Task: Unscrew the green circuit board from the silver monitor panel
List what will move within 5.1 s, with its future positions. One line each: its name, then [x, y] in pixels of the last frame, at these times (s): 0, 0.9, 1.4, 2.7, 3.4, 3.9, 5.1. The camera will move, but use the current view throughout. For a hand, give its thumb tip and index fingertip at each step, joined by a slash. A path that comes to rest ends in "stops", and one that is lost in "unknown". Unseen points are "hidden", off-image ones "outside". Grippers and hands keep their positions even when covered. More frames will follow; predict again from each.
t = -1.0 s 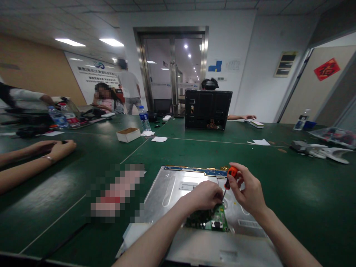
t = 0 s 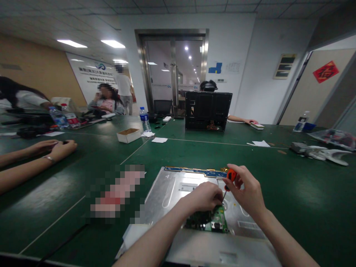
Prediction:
right hand: [226, 179]/[227, 168] [226, 178]/[227, 167] [227, 173]/[232, 174] [221, 179]/[226, 182] [230, 181]/[226, 176] stops

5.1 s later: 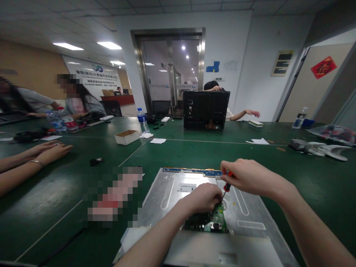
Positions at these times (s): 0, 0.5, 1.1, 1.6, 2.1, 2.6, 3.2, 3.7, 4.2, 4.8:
right hand: [223, 177]/[226, 177] [220, 176]/[227, 179] [223, 176]/[227, 178] [220, 177]/[227, 179] [220, 178]/[228, 180] [221, 182]/[224, 175] [227, 183]/[224, 175] stops

